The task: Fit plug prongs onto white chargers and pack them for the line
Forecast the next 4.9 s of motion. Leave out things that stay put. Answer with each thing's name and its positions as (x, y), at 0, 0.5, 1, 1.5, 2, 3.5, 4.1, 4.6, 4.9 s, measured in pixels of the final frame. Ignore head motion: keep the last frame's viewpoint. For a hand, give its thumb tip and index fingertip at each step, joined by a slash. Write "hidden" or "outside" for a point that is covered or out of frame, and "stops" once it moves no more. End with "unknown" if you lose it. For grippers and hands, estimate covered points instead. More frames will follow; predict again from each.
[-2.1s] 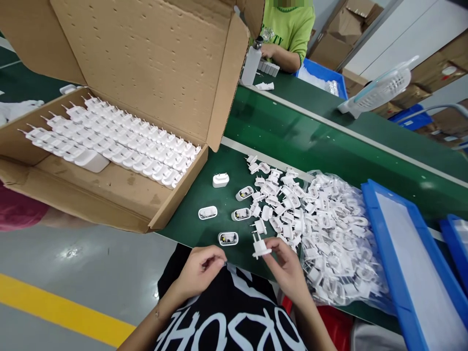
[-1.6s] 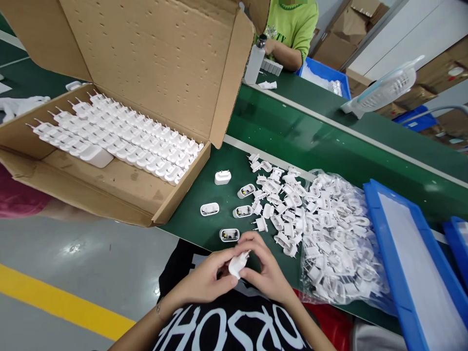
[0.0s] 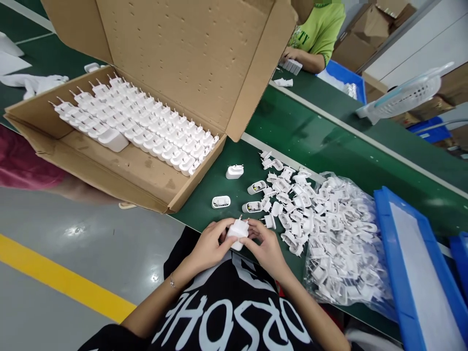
white charger body: (237, 237) (243, 238) (229, 182) (223, 181) stops
white charger body: hidden hidden (283, 114) (283, 114) (294, 117) (251, 229) (247, 228) (226, 197) (226, 197)
white plug prong cap: (240, 226) (246, 221) (228, 177) (223, 178) stops
white plug prong cap: hidden hidden hidden hidden hidden (250, 229) (247, 228) (226, 197) (226, 197)
left hand: (235, 237)/(238, 224) (240, 253)/(240, 223) (226, 190)/(225, 175) (221, 186)/(220, 172) (218, 231)/(229, 227) (243, 234)/(244, 227) (240, 235)/(245, 231) (217, 211)/(210, 213) (215, 220)/(212, 219)
right hand: (241, 239)/(244, 222) (240, 252)/(250, 225) (281, 221)/(278, 208) (280, 151)/(281, 145) (271, 136)/(270, 132) (252, 235)/(245, 229) (247, 233)/(242, 230) (265, 138)/(267, 127) (266, 140)/(264, 135)

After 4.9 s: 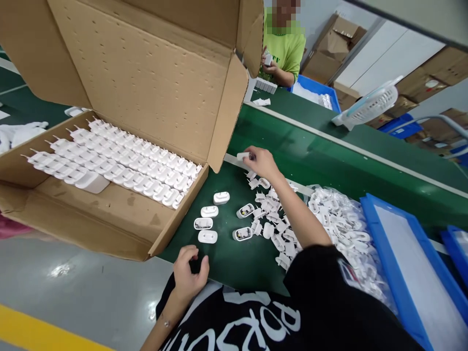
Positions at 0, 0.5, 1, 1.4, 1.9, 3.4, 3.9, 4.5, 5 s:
white charger body: (244, 156) (244, 265) (238, 262) (237, 263) (237, 271) (211, 246) stops
white charger body: hidden hidden hidden (230, 150) (230, 150) (245, 267) (244, 266) (243, 269) (236, 264)
white plug prong cap: hidden (282, 244) (257, 261) (237, 261) (237, 269) (211, 245) stops
white plug prong cap: hidden hidden hidden hidden hidden (273, 239) (262, 260) (243, 266) (236, 263)
left hand: (204, 256)/(200, 256) (237, 270)/(243, 259) (232, 266)/(235, 255) (234, 268)/(236, 255) (231, 270)/(236, 260) (239, 270)/(241, 254) (240, 270)/(242, 260) (242, 275)/(242, 261) (234, 269)/(234, 260)
right hand: (249, 166)/(246, 160) (272, 250)/(270, 238) (263, 261)/(256, 254) (243, 264)/(235, 259) (242, 273)/(234, 264) (281, 242)/(275, 235) (265, 265)/(264, 266) (247, 269)/(240, 266) (247, 270)/(241, 254)

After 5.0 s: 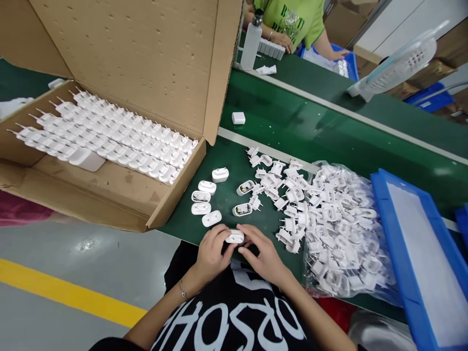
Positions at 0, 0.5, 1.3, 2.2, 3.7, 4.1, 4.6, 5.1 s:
white charger body: (234, 237) (218, 227) stops
white charger body: (238, 118) (238, 118) (259, 249) (250, 250) (250, 244) (249, 245) (250, 246) (219, 217)
white charger body: hidden hidden hidden hidden (235, 127) (235, 127) (235, 127) (263, 131)
white plug prong cap: (234, 236) (218, 226) stops
white plug prong cap: hidden hidden hidden (267, 235) (262, 239) (251, 241) (251, 244) (219, 216)
left hand: (232, 241)/(233, 233) (220, 241)/(213, 251) (246, 253)/(251, 241) (247, 253)/(250, 241) (246, 247)/(250, 237) (245, 246)/(249, 236) (248, 250)/(250, 243) (219, 226)/(215, 224)
right hand: (245, 242)/(238, 227) (259, 135)/(254, 119) (267, 252)/(263, 238) (275, 236)/(269, 230) (265, 243)/(260, 232) (258, 245)/(251, 242) (256, 246)/(250, 244) (262, 134)/(261, 125)

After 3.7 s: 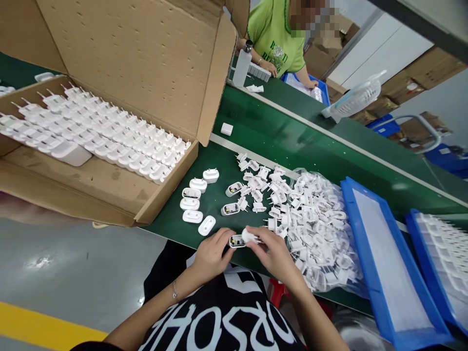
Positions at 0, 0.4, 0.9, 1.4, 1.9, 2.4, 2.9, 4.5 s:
white charger body: (237, 241) (236, 242) (237, 243) (208, 216) (202, 210) stops
white charger body: (227, 129) (227, 129) (227, 129) (251, 138) (249, 238) (238, 235) (236, 235) (208, 194)
white plug prong cap: (249, 236) (237, 240) (237, 242) (208, 215) (202, 209) stops
white plug prong cap: hidden hidden hidden hidden (260, 205) (256, 211) (240, 230) (208, 193)
left hand: (233, 246)/(237, 235) (232, 245)/(236, 235) (234, 248)/(237, 241) (208, 225)/(204, 222) (236, 243)/(242, 231) (229, 239)/(234, 227) (230, 238)/(234, 229) (196, 221)/(171, 218)
right hand: (251, 240)/(247, 230) (244, 242)/(238, 238) (242, 244)/(237, 242) (251, 142)/(250, 134) (246, 240)/(247, 231) (254, 211)/(256, 205) (243, 232)/(240, 226) (233, 133)/(232, 126)

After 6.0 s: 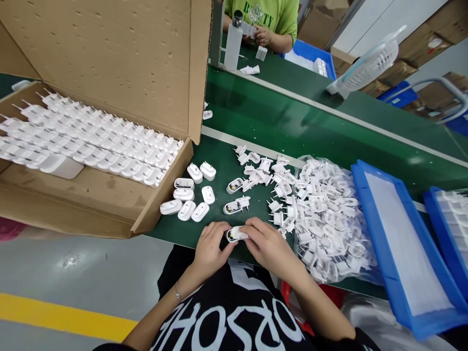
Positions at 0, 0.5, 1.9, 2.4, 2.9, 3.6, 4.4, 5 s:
white charger body: (184, 194) (184, 194) (184, 194) (184, 194) (184, 194) (184, 194) (179, 209) (179, 212)
white charger body: (186, 211) (186, 211) (186, 211) (186, 211) (186, 211) (186, 211) (187, 219) (189, 221)
white charger body: (200, 212) (200, 212) (200, 212) (200, 212) (200, 212) (200, 212) (194, 228) (197, 228)
white charger body: (235, 236) (234, 236) (204, 222) (204, 222) (204, 222) (204, 222) (202, 237) (204, 237)
white plug prong cap: (184, 193) (184, 193) (184, 193) (184, 193) (184, 193) (184, 193) (179, 208) (178, 211)
white plug prong cap: (186, 210) (186, 210) (186, 210) (186, 210) (186, 210) (186, 210) (187, 218) (188, 220)
white plug prong cap: (200, 211) (200, 211) (200, 211) (200, 211) (200, 211) (200, 211) (194, 227) (197, 227)
white plug prong cap: (239, 233) (236, 233) (204, 221) (204, 221) (204, 221) (204, 221) (202, 236) (204, 237)
bunch of white plug prong caps: (206, 111) (206, 111) (224, 115) (251, 152) (249, 164) stops
white plug prong cap: hidden hidden (218, 78) (218, 78) (241, 113) hidden hidden hidden
left hand: (234, 239)/(232, 232) (235, 239)/(232, 231) (200, 226)/(190, 227) unknown
right hand: (248, 237)/(238, 234) (242, 234)/(232, 233) (223, 113)/(226, 101) (255, 140)/(249, 150) (230, 130)/(229, 124) (213, 232)/(200, 191) (210, 237)/(189, 211) (213, 240)/(187, 209)

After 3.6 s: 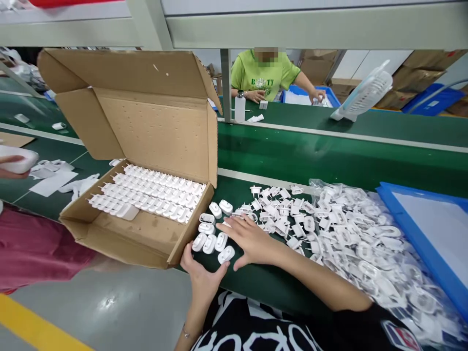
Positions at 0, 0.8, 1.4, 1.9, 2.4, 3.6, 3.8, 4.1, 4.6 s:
white charger body: (206, 228) (204, 242) (204, 245) (204, 246) (201, 248) hidden hidden hidden hidden
white charger body: (209, 244) (211, 253) (212, 255) (211, 255) (208, 255) hidden hidden hidden hidden
white charger body: (221, 242) (217, 261) (220, 261) (220, 260) (220, 260) (142, 230) hidden hidden hidden
white charger body: (230, 235) (230, 235) (230, 235) (230, 235) (230, 235) (230, 235) (230, 235) (230, 235) (232, 246)
white charger body: (226, 255) (225, 271) (227, 272) (225, 274) (225, 273) (149, 239) (149, 230) hidden hidden
white plug prong cap: (206, 227) (204, 241) (204, 244) (203, 245) (201, 247) hidden hidden hidden hidden
white plug prong cap: (209, 243) (211, 252) (212, 254) (211, 254) (208, 254) hidden hidden hidden hidden
white plug prong cap: (221, 241) (217, 260) (220, 260) (220, 259) (220, 259) (142, 229) hidden hidden hidden
white plug prong cap: (230, 234) (230, 234) (230, 234) (230, 234) (230, 234) (230, 234) (230, 234) (230, 234) (231, 245)
white plug prong cap: (226, 254) (224, 270) (226, 271) (225, 273) (225, 272) (148, 236) (148, 229) hidden hidden
left hand: (224, 258)/(190, 244) (228, 277)/(207, 245) (226, 277)/(209, 251) (231, 284)/(204, 250) (210, 263)/(200, 244) (121, 226)/(111, 211) (103, 246)/(108, 239) (134, 230)/(133, 235) (200, 245)/(209, 231)
right hand: (234, 265)/(220, 226) (232, 272)/(213, 244) (235, 276)/(211, 242) (232, 277)/(210, 242) (231, 280)/(222, 257) (159, 245)/(136, 236) (155, 231)/(135, 226) (148, 229)/(124, 215) (236, 243)/(227, 244)

